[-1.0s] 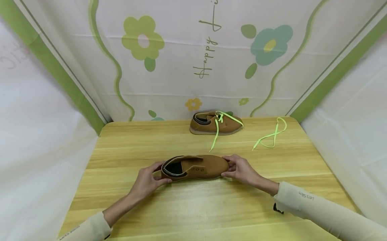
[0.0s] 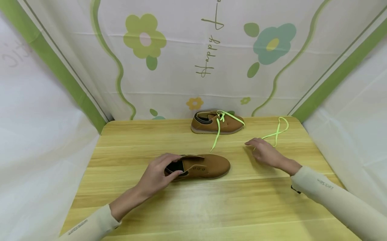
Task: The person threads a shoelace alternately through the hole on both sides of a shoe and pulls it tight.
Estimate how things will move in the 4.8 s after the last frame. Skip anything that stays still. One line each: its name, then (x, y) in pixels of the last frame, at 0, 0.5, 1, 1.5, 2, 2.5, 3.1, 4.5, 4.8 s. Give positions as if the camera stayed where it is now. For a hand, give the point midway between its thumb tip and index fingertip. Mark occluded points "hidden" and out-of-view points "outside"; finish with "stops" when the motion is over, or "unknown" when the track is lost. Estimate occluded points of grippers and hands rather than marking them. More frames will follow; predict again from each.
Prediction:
neon green shoelace: (277, 133) (277, 133) (278, 132) (268, 140) (257, 152) (248, 163) (247, 164) (244, 165) (241, 166)
left hand: (181, 167) (194, 168) (202, 167) (203, 168) (201, 168) (201, 169) (201, 169) (200, 172) (200, 173)
right hand: (251, 149) (258, 147) (257, 148) (244, 155) (227, 167) (211, 176) (206, 176) (201, 172) (204, 168)

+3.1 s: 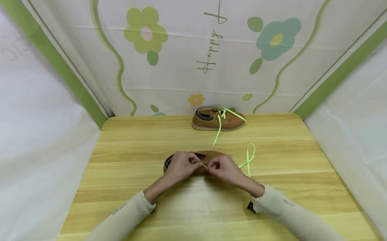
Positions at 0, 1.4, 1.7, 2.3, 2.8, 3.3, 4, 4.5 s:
neon green shoelace: (249, 161) (247, 163) (244, 163) (214, 171) (209, 163) (211, 161) stops
left hand: (202, 166) (201, 169) (201, 170) (201, 170) (201, 170) (201, 170) (202, 169) (197, 152)
right hand: (207, 172) (203, 169) (205, 165) (236, 133) (254, 121) (270, 109) (268, 113) (252, 128)

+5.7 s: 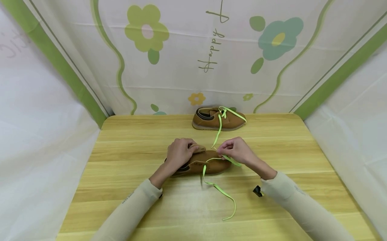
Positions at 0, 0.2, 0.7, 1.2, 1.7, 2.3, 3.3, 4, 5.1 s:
neon green shoelace: (210, 160) (209, 161) (206, 167) (205, 168) (205, 167) (206, 167) (207, 160) (204, 153) (205, 153)
right hand: (218, 153) (212, 155) (206, 156) (205, 156) (203, 150) (201, 154) (222, 134) (257, 128) (272, 132)

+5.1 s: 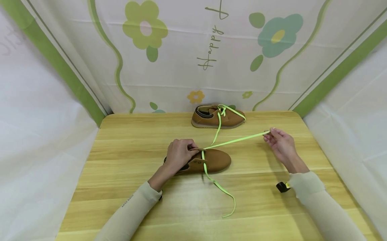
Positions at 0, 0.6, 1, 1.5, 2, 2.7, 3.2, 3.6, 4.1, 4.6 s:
neon green shoelace: (204, 151) (204, 152) (203, 154) (203, 154) (203, 156) (205, 168) (206, 171) (207, 173) stops
left hand: (198, 151) (197, 151) (194, 156) (196, 164) (196, 162) (195, 162) (196, 162) (195, 165) stops
right hand: (271, 130) (260, 130) (248, 137) (232, 150) (222, 160) (205, 170) (203, 168) (202, 164) (199, 165) (198, 168)

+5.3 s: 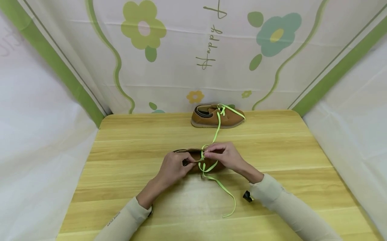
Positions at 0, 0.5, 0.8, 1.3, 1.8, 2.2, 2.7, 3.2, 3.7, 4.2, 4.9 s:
neon green shoelace: (204, 167) (205, 161) (205, 160) (204, 159) (204, 159) (204, 159) (204, 159) (205, 166) (205, 163) (203, 166) (203, 170)
left hand: (195, 165) (194, 164) (195, 164) (195, 164) (195, 163) (194, 163) (195, 163) (196, 162) (196, 157) (195, 151) (195, 152)
right hand: (205, 156) (225, 140) (234, 138) (250, 130) (256, 129) (258, 126) (243, 137) (212, 167) (192, 193) (188, 201) (190, 209)

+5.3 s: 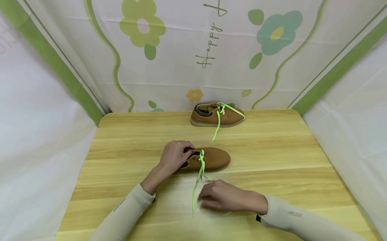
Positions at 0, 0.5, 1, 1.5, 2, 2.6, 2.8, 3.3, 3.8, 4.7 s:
right hand: (200, 205) (221, 216) (229, 215) (223, 203) (219, 172) (207, 147) (205, 147) (201, 148) (200, 149) (197, 148)

